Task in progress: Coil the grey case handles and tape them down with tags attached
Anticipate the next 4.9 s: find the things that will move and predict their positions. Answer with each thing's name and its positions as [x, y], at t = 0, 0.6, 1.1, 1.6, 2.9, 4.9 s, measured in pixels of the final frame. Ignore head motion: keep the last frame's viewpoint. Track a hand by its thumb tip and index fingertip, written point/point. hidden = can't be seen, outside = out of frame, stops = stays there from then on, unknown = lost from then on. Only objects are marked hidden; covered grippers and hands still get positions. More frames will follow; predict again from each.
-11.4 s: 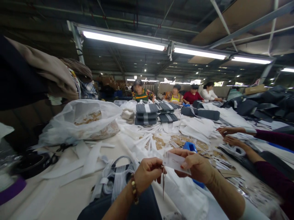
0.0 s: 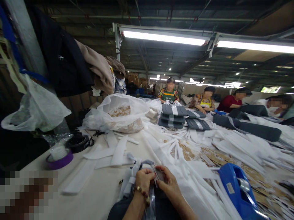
grey case with handles: [145, 205] [147, 211] [148, 214] [148, 215] [149, 216] outside
white paper tag: [156, 174] [155, 175] [155, 175] [153, 191] hidden hidden
left hand: [155, 174]/[153, 175] [151, 174]/[150, 174] [154, 174]/[153, 175] [152, 190]/[151, 188] [128, 179]/[130, 179] outside
right hand: [157, 182]/[156, 169] [161, 180]/[159, 170] [160, 177]/[159, 171] [158, 166]/[156, 164] [167, 155]/[165, 156] unknown

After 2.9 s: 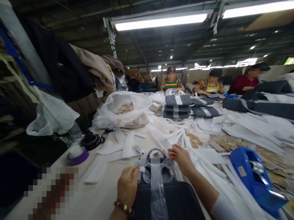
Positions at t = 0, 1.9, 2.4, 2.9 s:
grey case with handles: [158, 199] [171, 204] [177, 206] [187, 210]
left hand: [137, 168]/[139, 168] outside/[181, 208] outside/[191, 214] outside

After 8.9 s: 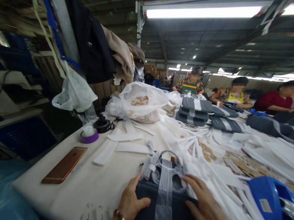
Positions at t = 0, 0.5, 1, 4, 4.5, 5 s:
grey case with handles: [164, 199] [161, 170] [162, 167] hidden hidden [145, 185]
curved white foam strip: [125, 137] [125, 137] [125, 138] [149, 159] [147, 174] [136, 181]
left hand: [145, 202]/[142, 174] [129, 183]/[132, 178] [134, 138]/[133, 133] [150, 167]/[150, 171] [154, 162]/[154, 167] [137, 167]/[143, 168]
right hand: [191, 202]/[182, 180] [128, 175]/[130, 177] [122, 186]/[134, 185] unknown

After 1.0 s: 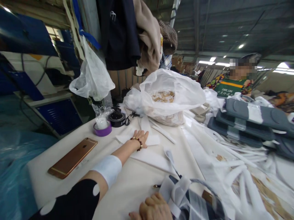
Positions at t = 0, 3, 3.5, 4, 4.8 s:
grey case with handles: [188, 207] hidden hidden outside outside
curved white foam strip: [139, 140] [168, 184] [162, 205] [146, 218] [152, 208]
left hand: [149, 142]/[148, 136] [169, 198]/[167, 203] [174, 190]/[174, 197] [149, 192]/[157, 195] outside

